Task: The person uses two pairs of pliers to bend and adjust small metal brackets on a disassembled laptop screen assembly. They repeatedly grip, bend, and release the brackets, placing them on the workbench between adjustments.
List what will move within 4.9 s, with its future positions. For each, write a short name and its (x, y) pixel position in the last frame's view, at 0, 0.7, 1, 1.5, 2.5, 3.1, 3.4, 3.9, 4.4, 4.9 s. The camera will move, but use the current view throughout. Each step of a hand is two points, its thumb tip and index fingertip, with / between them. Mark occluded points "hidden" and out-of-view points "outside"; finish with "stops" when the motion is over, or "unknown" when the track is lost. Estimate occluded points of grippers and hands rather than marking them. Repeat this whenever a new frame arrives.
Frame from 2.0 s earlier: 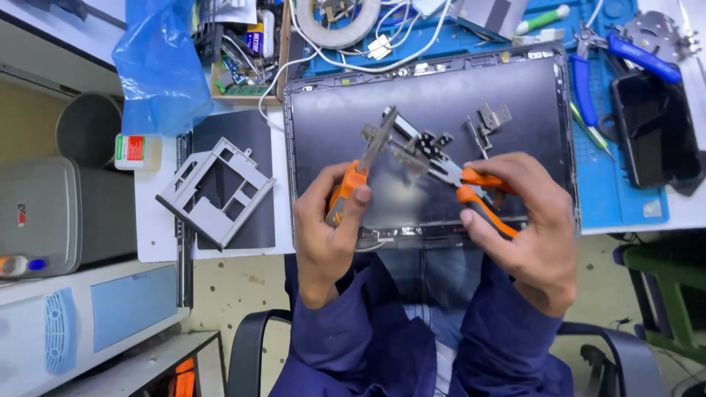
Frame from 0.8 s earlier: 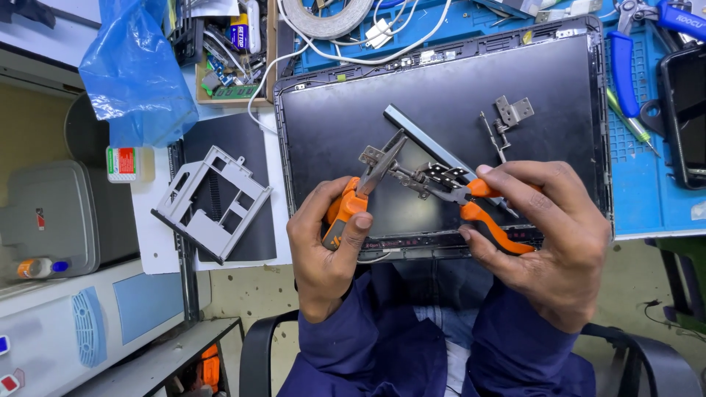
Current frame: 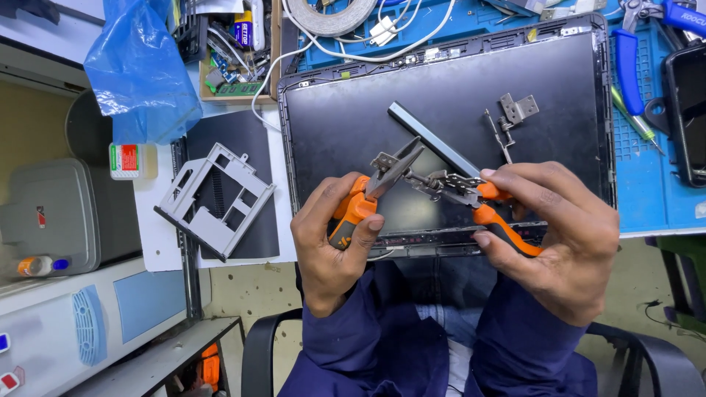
orange and grey long-nose pliers: (365, 196) (356, 198) (354, 200) (361, 203) (361, 210) stops
orange-handled short pliers: (485, 203) (467, 204) (456, 210) (457, 223) (453, 228) stops
metal laptop hinge bracket: (426, 181) (411, 184) (407, 189) (413, 197) (414, 201) stops
left hand: (380, 215)/(369, 183) (364, 218)/(361, 195) (362, 216)/(358, 196) (367, 220)/(362, 198) (367, 224)/(363, 202) stops
right hand: (475, 224)/(489, 176) (456, 229)/(479, 180) (443, 231)/(459, 193) (444, 235)/(464, 210) (442, 236)/(461, 213) (436, 258)/(441, 228) (438, 246)/(459, 221) (435, 241)/(456, 220) (439, 238)/(459, 217) (436, 247)/(455, 220)

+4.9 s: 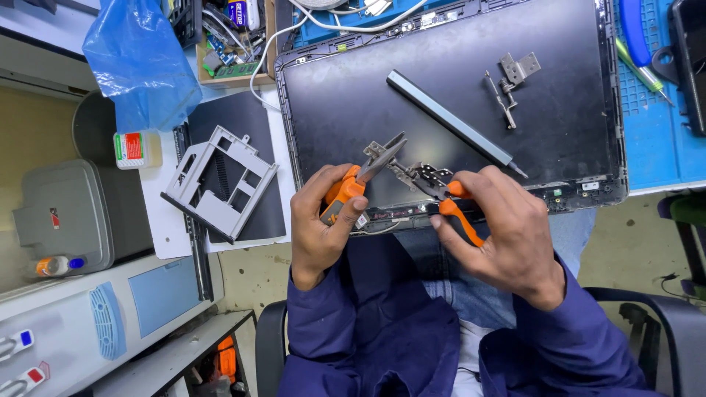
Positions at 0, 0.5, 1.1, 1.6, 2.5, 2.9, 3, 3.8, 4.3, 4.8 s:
orange and grey long-nose pliers: (353, 182) (352, 182) (355, 174) (376, 192) (337, 140) stops
orange-handled short pliers: (452, 198) (453, 201) (552, 112) stops
metal laptop hinge bracket: (410, 173) (407, 172) (400, 173) (414, 204) (489, 256) (452, 282) (451, 284) (462, 290) (449, 299) (419, 179)
left hand: (364, 197)/(361, 174) (360, 199)/(358, 177) (361, 196)/(357, 180) (386, 222)/(358, 197) (370, 178)/(325, 163) (444, 271)/(450, 262) (440, 266)/(447, 259) (458, 287)/(456, 269) (443, 295)/(457, 284) (429, 283)/(423, 240)
right hand: (436, 215)/(454, 187) (440, 220)/(457, 191) (526, 125)/(570, 97) (431, 213)/(425, 195) (491, 264)/(502, 241) (463, 277)/(470, 266) (461, 279)/(465, 276) (467, 288)/(471, 283) (475, 305)/(469, 304) (449, 163)/(456, 172)

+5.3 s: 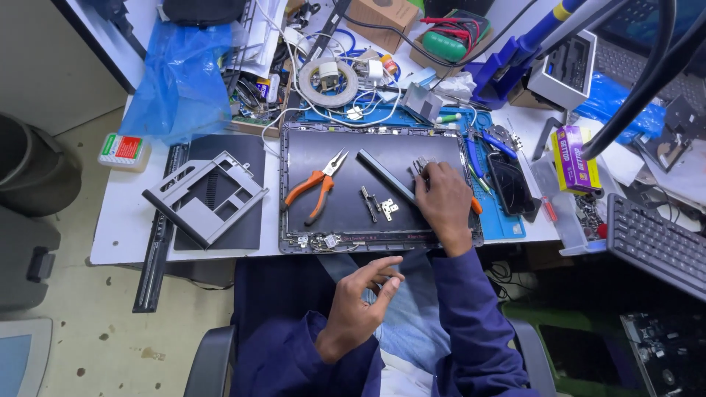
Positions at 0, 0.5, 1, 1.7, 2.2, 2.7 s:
metal laptop hinge bracket: (418, 169) (397, 261) (412, 284) (408, 282) (412, 283) (414, 278)
left hand: (397, 280)/(401, 258) (402, 288)/(395, 252) (404, 285)/(413, 268) (407, 292)/(416, 265) (394, 282)/(413, 268) (406, 281)/(416, 267)
right hand: (420, 175)/(428, 182) (405, 278)/(399, 276) (416, 283)/(412, 282) (413, 284)/(406, 280) (413, 281)/(405, 279) (420, 279)/(410, 278)

